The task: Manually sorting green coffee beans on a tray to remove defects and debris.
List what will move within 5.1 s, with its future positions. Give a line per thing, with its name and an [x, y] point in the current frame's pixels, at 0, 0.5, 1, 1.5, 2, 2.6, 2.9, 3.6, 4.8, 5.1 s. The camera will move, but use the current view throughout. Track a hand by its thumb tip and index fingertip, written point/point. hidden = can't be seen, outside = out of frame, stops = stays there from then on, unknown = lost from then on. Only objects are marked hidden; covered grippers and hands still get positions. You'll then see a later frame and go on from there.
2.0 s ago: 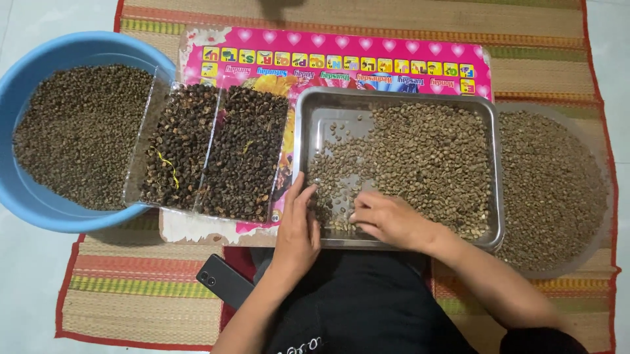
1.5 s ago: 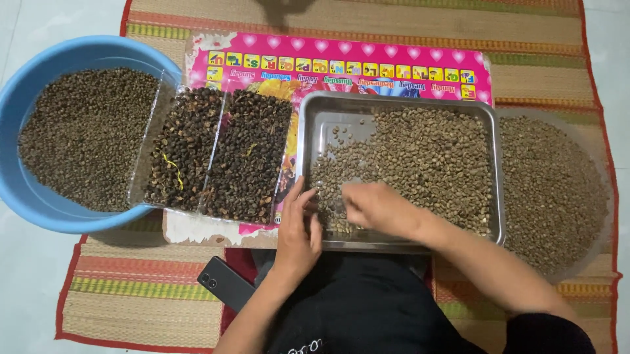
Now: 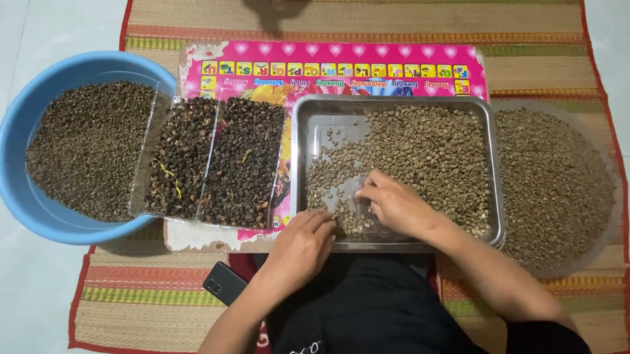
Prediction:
green coffee beans: [413, 167] [418, 172] [423, 169] [421, 168] [421, 168] [417, 170] [417, 169] [413, 168] [416, 180] [416, 180]
left hand: [333, 236]/[334, 227] [335, 186]/[341, 167] [331, 197]/[340, 190] [339, 200]/[345, 182] [359, 237]/[358, 228] [353, 218]/[356, 202] [346, 231]/[342, 222] [345, 225]/[343, 217] [341, 231]/[339, 220] [341, 233]/[339, 220]
right hand: [375, 204]/[361, 203] [396, 218]/[397, 197] [401, 221]/[388, 207] [398, 214]/[394, 197] [399, 195]/[390, 190] [378, 190]/[384, 183] [376, 190]/[369, 186] [366, 193]/[372, 192] [274, 180]/[249, 154] [355, 185]/[345, 175]

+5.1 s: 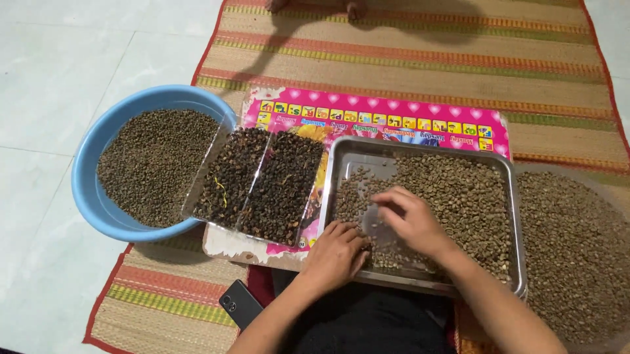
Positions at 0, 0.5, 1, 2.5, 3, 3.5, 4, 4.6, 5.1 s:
left hand: [364, 253]/[363, 241] [364, 253]/[363, 241] [365, 251]/[365, 237] [346, 228]/[354, 227] [341, 230]/[348, 228] [333, 224]/[340, 226] [332, 225]/[342, 229] [331, 222]/[335, 220] [329, 220]/[334, 219]
right hand: [381, 209]/[372, 200] [416, 248]/[407, 236] [435, 262]/[428, 247] [394, 259]/[398, 257] [356, 202]/[343, 201] [403, 249]/[388, 222] [380, 187]/[367, 167] [368, 193]/[363, 189] [365, 196]/[372, 197]

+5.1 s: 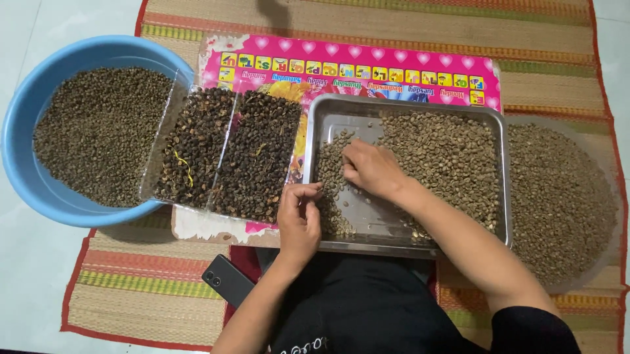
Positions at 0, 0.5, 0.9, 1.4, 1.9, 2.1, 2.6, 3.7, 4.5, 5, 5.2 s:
left hand: [308, 198]/[314, 196] [309, 199]/[315, 197] [305, 196]/[308, 186] [307, 197]/[310, 185] [306, 198]/[306, 184] [303, 200]/[304, 188] [331, 239]/[336, 254] [338, 244]/[337, 254] [336, 245]/[333, 253] stops
right hand: [345, 166]/[353, 167] [345, 161]/[349, 162] [346, 167]/[341, 162] [330, 195]/[332, 192] [325, 176]/[322, 180] [336, 180]/[330, 183] [349, 219]/[351, 214] [339, 177]/[324, 161] [353, 156]/[349, 154] [347, 155]/[348, 154] [349, 167]/[343, 166]

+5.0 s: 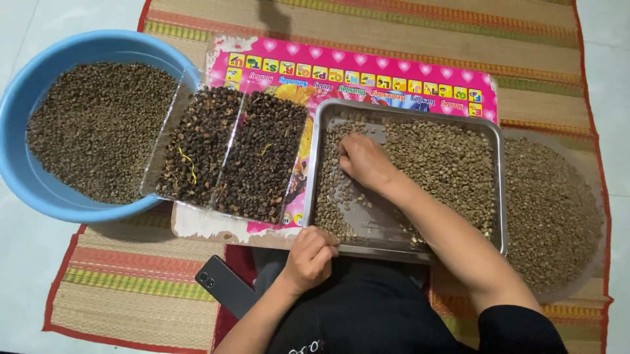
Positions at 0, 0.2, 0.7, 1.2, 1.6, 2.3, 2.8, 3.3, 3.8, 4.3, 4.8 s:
green coffee beans: [424, 179] [422, 178] [422, 179] [421, 182] [419, 185] [420, 181] [420, 185] [416, 193] [409, 190] [418, 183] [418, 182]
left hand: [335, 246]/[333, 253] [334, 245]/[332, 253] [335, 246]/[331, 253] [332, 249]/[333, 252] [347, 173]/[352, 154] [345, 180]/[344, 161] [363, 177]/[357, 155] [376, 226]/[363, 176] [383, 220]/[380, 172] [339, 178]/[343, 151] [362, 152]/[361, 151]
right hand: [347, 159]/[349, 158] [350, 171]/[344, 169] [333, 172]/[332, 170] [336, 186]/[338, 183] [393, 122]/[387, 117] [351, 139]/[354, 139] [420, 127]/[413, 118] [374, 139]/[354, 126] [375, 131]/[357, 123] [377, 211]/[362, 197] [393, 149]/[394, 148]

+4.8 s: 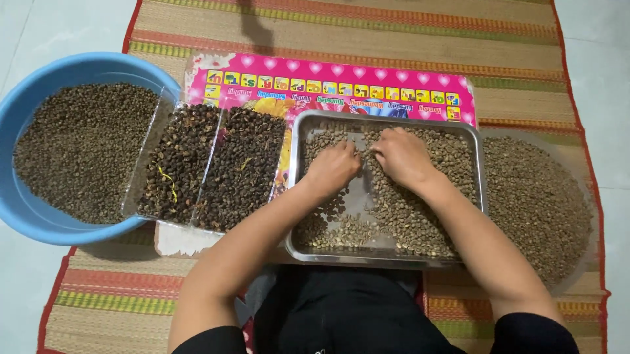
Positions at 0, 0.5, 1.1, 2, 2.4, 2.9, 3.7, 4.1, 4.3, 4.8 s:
left hand: [348, 160]/[348, 160] [336, 159]/[339, 158] [331, 155]/[340, 155] [340, 169]/[343, 161] [369, 207]/[374, 194] [332, 199]/[329, 191] [335, 188]/[334, 187] [366, 227]/[371, 227] [340, 205]/[340, 201] [335, 208]/[333, 203]
right hand: [379, 156]/[381, 154] [376, 169]/[369, 162] [366, 172]/[369, 170] [408, 159]/[411, 163] [420, 171]/[408, 175] [380, 225]/[379, 213] [371, 211]/[382, 215] [413, 217]/[402, 205] [398, 220]/[388, 216] [370, 215]/[373, 221]

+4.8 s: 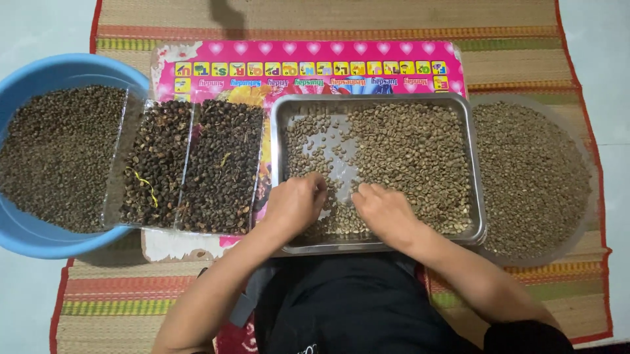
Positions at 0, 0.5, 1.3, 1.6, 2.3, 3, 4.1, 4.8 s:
left hand: [321, 196]/[319, 192] [351, 211]/[350, 205] [328, 191]/[347, 197] [245, 171]/[256, 210] [319, 176]/[324, 170] [342, 175]/[346, 178] [347, 198]/[346, 198] [312, 176]/[316, 171]
right hand: [358, 200]/[362, 206] [406, 188]/[398, 177] [327, 231]/[318, 212] [387, 196]/[376, 182] [381, 202]/[388, 200] [402, 192]/[392, 187] [377, 184]/[372, 181] [358, 195]/[361, 196]

